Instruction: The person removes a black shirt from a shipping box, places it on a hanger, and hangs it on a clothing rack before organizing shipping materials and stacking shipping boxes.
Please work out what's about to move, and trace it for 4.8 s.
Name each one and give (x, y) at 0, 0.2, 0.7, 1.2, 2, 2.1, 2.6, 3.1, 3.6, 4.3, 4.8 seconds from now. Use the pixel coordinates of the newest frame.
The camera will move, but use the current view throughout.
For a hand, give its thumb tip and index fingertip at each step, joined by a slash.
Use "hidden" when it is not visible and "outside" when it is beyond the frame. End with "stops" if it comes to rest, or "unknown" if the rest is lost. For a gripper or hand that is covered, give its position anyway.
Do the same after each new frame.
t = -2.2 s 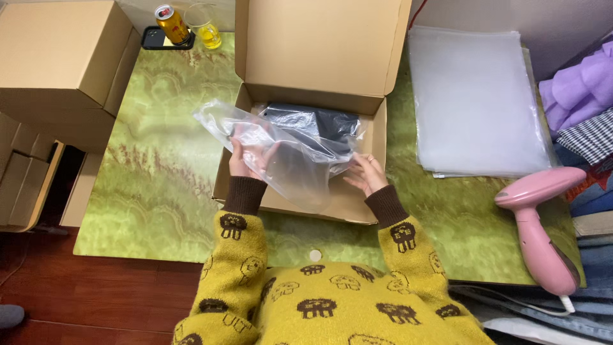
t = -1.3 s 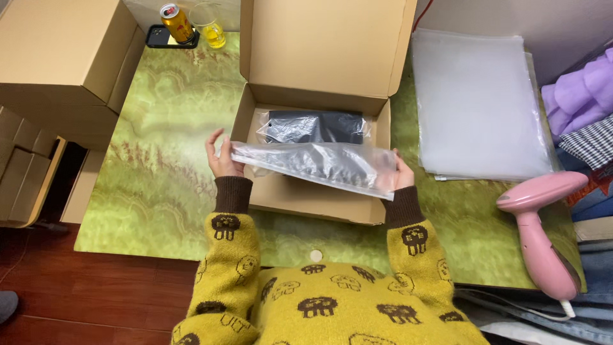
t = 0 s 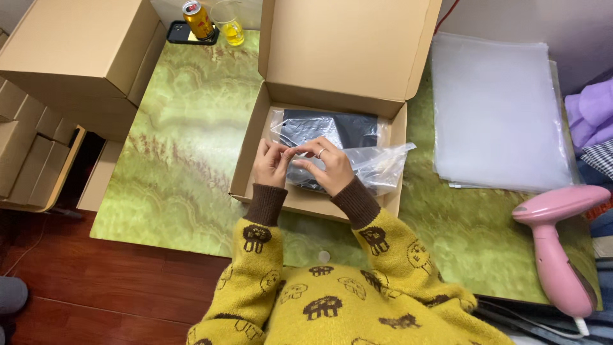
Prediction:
clear plastic zip bag: (337, 155) (339, 155) (341, 157) (333, 162) (327, 166) (327, 166) (330, 164) (329, 165) (326, 161) (327, 156) (326, 153)
left hand: (295, 147)/(290, 152) (300, 148)/(296, 156) (293, 150)/(292, 158) (255, 137)/(258, 150) (235, 137)/(241, 152) (237, 135)/(242, 150) (282, 132)/(282, 128) (316, 161)/(310, 159) (308, 156)/(311, 159) (289, 141)/(302, 124) (295, 143)/(298, 135)
right hand: (295, 161)/(296, 149) (297, 161)/(301, 154) (295, 161)/(298, 161) (312, 172)/(321, 173) (409, 171)/(414, 173) (412, 171)/(417, 174) (408, 161)/(409, 161) (408, 162)/(409, 162) (326, 169)/(320, 168) (316, 202)/(314, 162) (329, 174)/(319, 153)

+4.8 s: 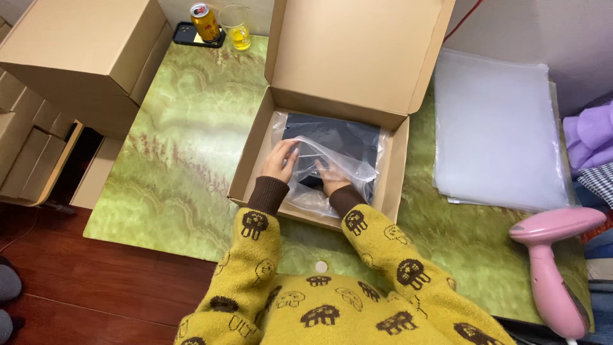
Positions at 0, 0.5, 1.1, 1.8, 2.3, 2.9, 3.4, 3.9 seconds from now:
clear plastic zip bag: (328, 161) (369, 134) (367, 128) (310, 150) (278, 150) (296, 137) stops
black LAAS shirt: (330, 149) (339, 134) (345, 135) (396, 150) (455, 156) (416, 151) (269, 169) outside
left hand: (298, 150)/(301, 142) (269, 134)/(265, 125) (281, 129)/(281, 123) (195, 133)/(194, 130) (171, 138)/(173, 137) (214, 141)/(195, 125) (181, 187)/(163, 172) (73, 257)/(0, 222)
right hand: (328, 181)/(319, 160) (368, 152)/(364, 144) (380, 158)/(379, 139) (418, 162)/(411, 157) (480, 159)/(473, 155) (432, 143)/(425, 136) (295, 134)/(293, 134) (97, 253)/(105, 236)

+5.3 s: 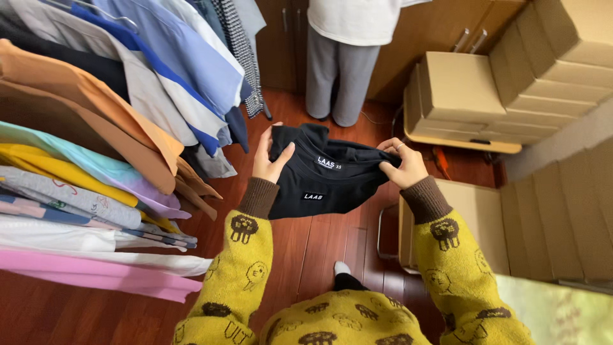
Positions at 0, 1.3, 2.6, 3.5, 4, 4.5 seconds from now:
black LAAS shirt: (326, 177) (322, 170) (209, 89) (193, 70) (229, 23) outside
left hand: (299, 140)/(280, 122) (256, 144)/(247, 158) (119, 68)/(131, 80) (100, 55)/(115, 69) outside/(164, 4) outside
right hand: (380, 165)/(377, 149) (352, 99)/(346, 97) (200, 22)/(207, 25) outside outside outside

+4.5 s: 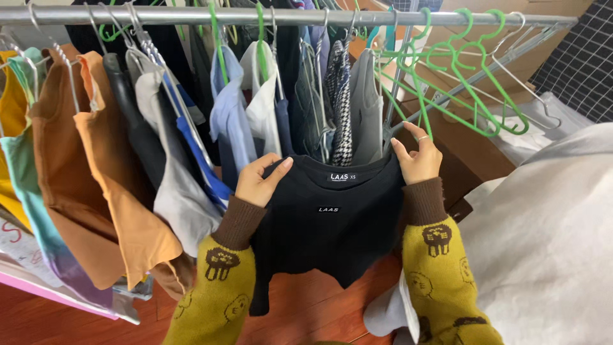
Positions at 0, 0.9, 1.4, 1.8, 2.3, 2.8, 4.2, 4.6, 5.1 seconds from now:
black LAAS shirt: (328, 220) (353, 194) (355, 206) (337, 248) (289, 332) (235, 341) outside (250, 327) outside
green plastic hanger: (407, 81) (405, 73) (425, 86) (433, 137) (332, 200) (293, 230) (300, 279) (307, 307) (304, 310)
left hand: (289, 158)/(285, 173) (325, 127)/(323, 137) (326, 142)/(324, 148) (313, 165)/(319, 172) (283, 230)/(281, 243) (278, 267)/(277, 270) (252, 264)/(256, 273) (214, 229)/(217, 233) (245, 238)/(254, 219)
right hand: (393, 141)/(405, 124) (417, 114)/(418, 119) (439, 142)/(437, 146) (438, 220)/(435, 221) (373, 317)/(366, 313) (333, 274)/(329, 253) (328, 287)/(317, 298) (323, 300)/(334, 308) (308, 312)/(319, 310)

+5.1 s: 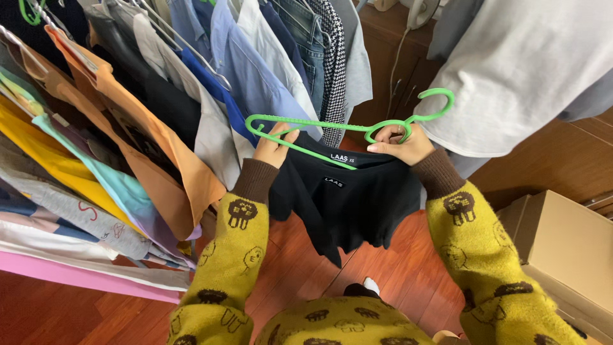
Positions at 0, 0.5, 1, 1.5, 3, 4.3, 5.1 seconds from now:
black LAAS shirt: (340, 199) (351, 205) (353, 200) (350, 196) (335, 195) (355, 202) (344, 190)
green plastic hanger: (369, 142) (380, 141) (383, 141) (386, 139) (362, 137) (388, 146) (342, 137)
left hand: (293, 130)/(292, 113) (317, 166)/(316, 154) (295, 145)/(294, 141) (268, 115)/(268, 119) (244, 114)/(246, 118) (304, 152)/(300, 148) (297, 143)/(289, 143)
right hand: (370, 148)/(375, 143) (379, 141)/(390, 144) (385, 147)/(398, 155) (387, 154)/(395, 165) (395, 148)/(394, 149) (404, 128)/(403, 129) (410, 153)/(414, 147)

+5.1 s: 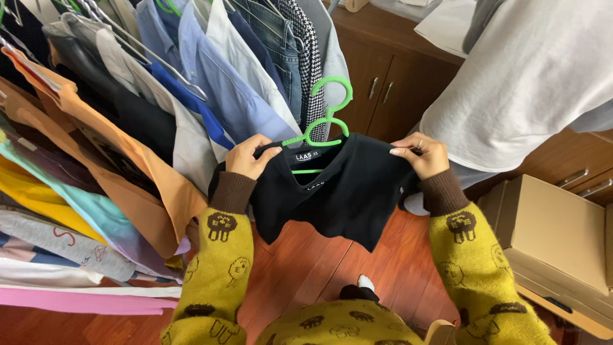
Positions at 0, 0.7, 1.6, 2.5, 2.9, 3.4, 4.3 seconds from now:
black LAAS shirt: (330, 192) (320, 196) (343, 152) (278, 134) (233, 114) (217, 104) (233, 109)
green plastic hanger: (324, 139) (321, 134) (334, 79) (211, 26) outside outside (139, 0)
left hand: (280, 148)/(272, 149) (275, 144)/(268, 144) (236, 116)/(229, 121) (196, 63)/(181, 60) (138, 53)/(130, 53) (100, 51)/(94, 51) (201, 86)/(188, 78)
right hand: (391, 150)/(395, 143) (360, 154)/(361, 149) (367, 97)/(369, 103) (244, 69)/(239, 72) (192, 50)/(191, 50) (175, 39)/(177, 38) (211, 78)/(188, 42)

